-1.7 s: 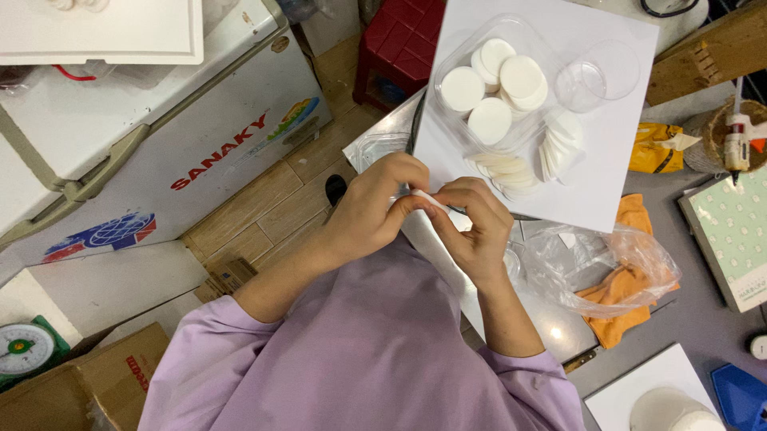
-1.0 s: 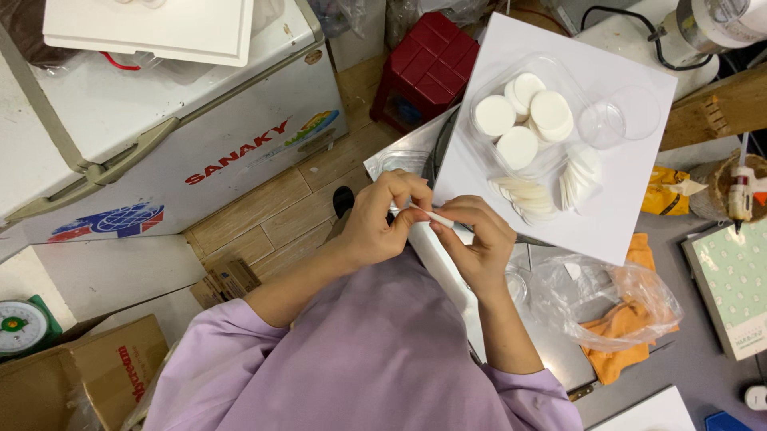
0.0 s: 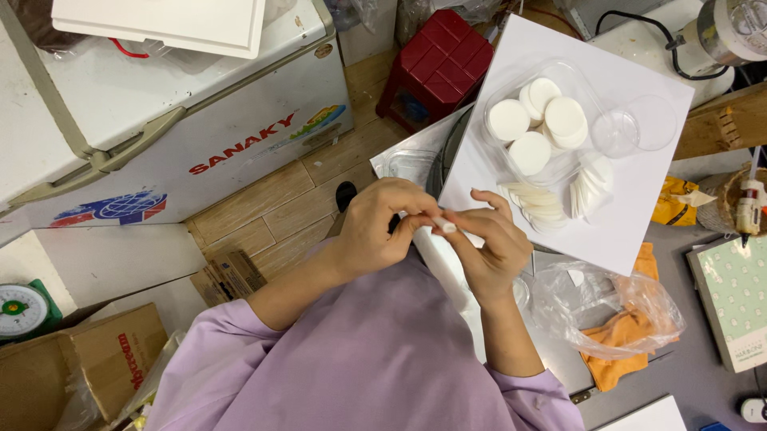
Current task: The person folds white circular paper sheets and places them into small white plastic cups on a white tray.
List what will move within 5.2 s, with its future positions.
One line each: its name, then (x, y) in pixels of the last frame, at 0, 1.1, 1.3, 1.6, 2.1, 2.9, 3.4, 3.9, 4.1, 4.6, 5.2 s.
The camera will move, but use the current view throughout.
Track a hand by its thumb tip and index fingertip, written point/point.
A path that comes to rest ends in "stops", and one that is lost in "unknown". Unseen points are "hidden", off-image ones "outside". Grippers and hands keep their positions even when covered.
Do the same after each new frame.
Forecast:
folded white paper circles: (443, 224) (441, 236) (434, 235) (408, 213) (381, 172) (411, 134) (474, 128) (484, 135) (484, 143) (632, 158) (557, 111)
clear plastic container of paper circles: (538, 121) (538, 121) (538, 121) (538, 121) (538, 121) (538, 121) (538, 121) (538, 121) (538, 121) (595, 33) (590, 31)
left hand: (428, 211)/(418, 204) (429, 232)/(395, 210) (425, 235)/(397, 207) (406, 214)/(365, 194) (378, 164)/(339, 150) (401, 129)/(370, 109) (466, 124)/(448, 99) (472, 126)/(459, 104) (471, 140)/(446, 120) (502, 161)/(512, 130) (510, 156)/(520, 131)
right hand: (441, 222)/(452, 217) (435, 241)/(452, 236) (427, 238)/(446, 234) (401, 221)/(422, 218) (374, 179)/(395, 177) (406, 143)/(424, 141) (468, 137)/(484, 141) (483, 138)/(497, 141) (479, 146)/(499, 145) (624, 174)/(646, 166) (564, 131)/(577, 113)

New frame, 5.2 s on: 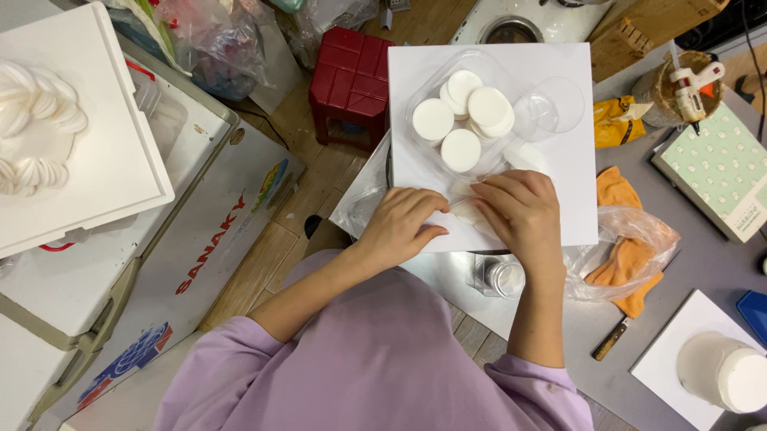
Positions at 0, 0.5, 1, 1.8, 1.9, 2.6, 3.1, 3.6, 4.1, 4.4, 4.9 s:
folded white paper circles: (433, 120) (433, 120) (433, 120) (433, 113) (437, 124) (428, 247) (420, 257) (425, 257) (420, 257) (411, 238) (411, 223)
left hand: (445, 233)/(443, 210) (445, 225)/(444, 192) (367, 229)/(358, 210) (363, 235)/(353, 220) (365, 237)/(352, 218) (422, 260)/(410, 259) (419, 281)/(408, 268) (418, 280)/(408, 269) (414, 283)/(408, 267) (404, 268)/(392, 246) (387, 231)/(379, 214)
right hand: (480, 199)/(483, 184) (511, 168)/(522, 153) (435, 144)/(438, 87) (434, 139)/(448, 101) (441, 160)/(448, 118) (429, 280)/(409, 198) (439, 266)/(415, 225) (446, 272)/(420, 233) (440, 273)/(413, 234) (425, 262)/(419, 225) (405, 233)/(410, 225)

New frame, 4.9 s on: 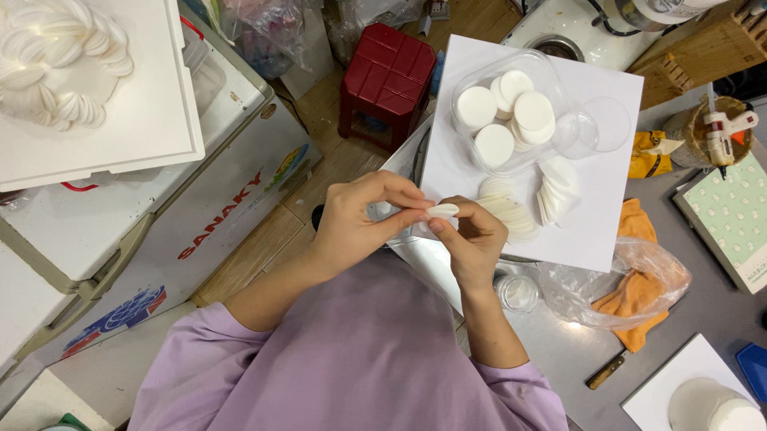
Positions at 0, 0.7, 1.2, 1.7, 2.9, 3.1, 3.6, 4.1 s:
folded white paper circles: (442, 211) (435, 215) (423, 222) (421, 218) (420, 217) (420, 216) (426, 219) (431, 218)
left hand: (421, 213)/(416, 195) (416, 213)/(433, 202) (406, 212)/(407, 210) (406, 206)/(407, 202) (423, 209)/(385, 198) (424, 211)/(385, 198) (429, 208)/(394, 201) (423, 203)/(393, 198)
right hand: (432, 222)/(438, 214) (418, 214)/(429, 213) (413, 223)/(426, 221) (415, 223)/(427, 217) (412, 219)/(425, 217) (410, 220)/(422, 217) (417, 218)/(429, 217) (423, 217)/(435, 214)

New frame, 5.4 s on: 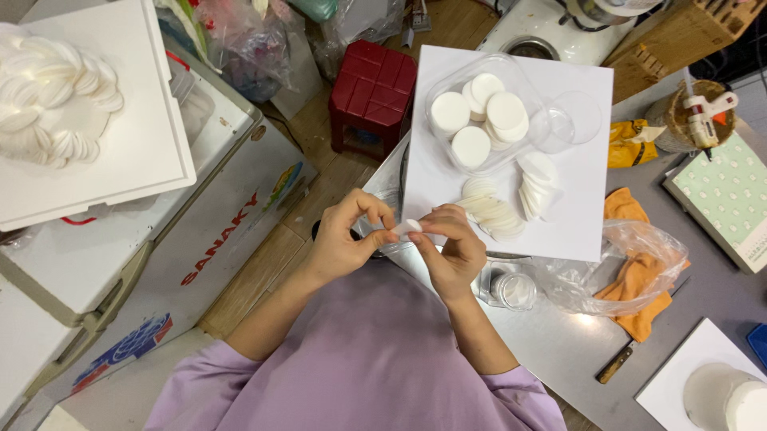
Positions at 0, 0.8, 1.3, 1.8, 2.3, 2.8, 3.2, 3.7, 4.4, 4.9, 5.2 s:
folded white paper circles: (407, 227) (417, 198) (442, 199) stops
bunch of white paper circles: (471, 146) (471, 146) (471, 146) (487, 144) (499, 135) (500, 138) (489, 155) (484, 150) (514, 166) (458, 236) (440, 248)
left hand: (397, 235)/(374, 224) (393, 230)/(379, 217) (384, 232)/(374, 229) (378, 230)/(369, 229) (406, 224)/(392, 217) (430, 218)/(413, 209) (424, 224)/(408, 214) (418, 226)/(405, 214) (484, 199)/(475, 170) (458, 253)/(449, 238) (440, 276)/(436, 255)
right hand: (408, 234)/(424, 225) (422, 207)/(421, 200) (485, 164)/(488, 145) (483, 167)/(490, 142) (514, 159)/(531, 137) (514, 155)/(520, 139) (488, 176)/(480, 138) (489, 170)/(489, 140) (530, 174)/(538, 148) (486, 252)/(474, 215) (471, 257)/(458, 225)

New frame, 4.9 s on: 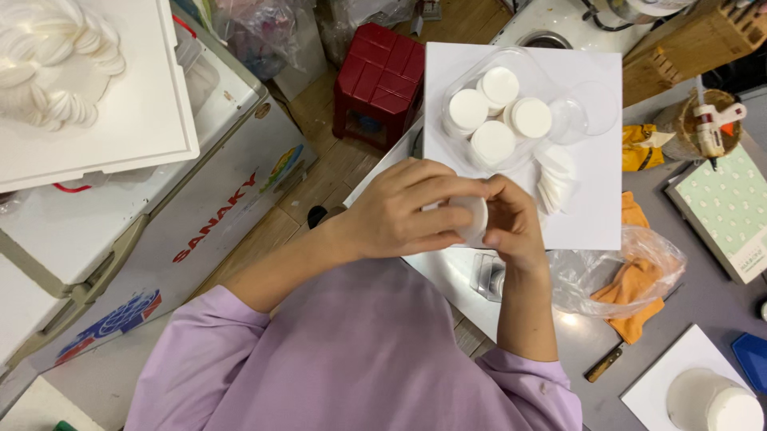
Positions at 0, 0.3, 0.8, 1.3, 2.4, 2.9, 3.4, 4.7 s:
bunch of white paper circles: (469, 217) (453, 229) (448, 217) (444, 214) (431, 211) stops
left hand: (463, 238)/(455, 221) (444, 260)/(442, 237) (440, 251)/(435, 219) (429, 215)/(419, 192) (423, 220)/(418, 186) (419, 214)/(412, 180) (423, 210)/(417, 183) (423, 201)/(424, 191)
right hand: (490, 239)/(479, 202) (474, 243)/(462, 211) (467, 252)/(463, 205) (431, 227)/(440, 209) (433, 224)/(433, 198) (446, 221)/(436, 198) (433, 212)/(432, 198) (442, 216)/(437, 198)

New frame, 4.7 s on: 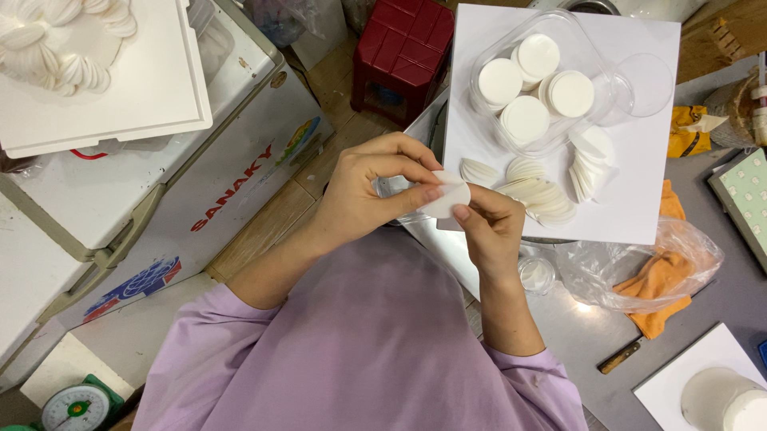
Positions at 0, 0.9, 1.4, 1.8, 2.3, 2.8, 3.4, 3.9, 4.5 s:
bunch of white paper circles: (445, 198) (449, 194) (455, 194) (450, 194) (456, 195) (450, 211) (454, 196) (428, 210) (445, 199)
loose white paper circles: hidden hidden (393, 139) (425, 159) (404, 140) (432, 173) (413, 156) (400, 146) (402, 154)
left hand: (438, 193)/(439, 182) (435, 185)/(431, 163) (391, 143)/(375, 112) (440, 207)/(428, 170) (400, 146)/(396, 136) (423, 168)/(421, 162) (400, 161)/(402, 145) (391, 144)/(393, 125) (400, 151)/(394, 144)
right hand: (458, 207)/(453, 188) (455, 191)/(459, 205) (457, 190)/(460, 191) (450, 192)/(453, 195) (453, 193)/(455, 192) (445, 202)/(446, 205) (462, 185)/(451, 174) (426, 203)/(429, 178) (448, 189)/(446, 185)

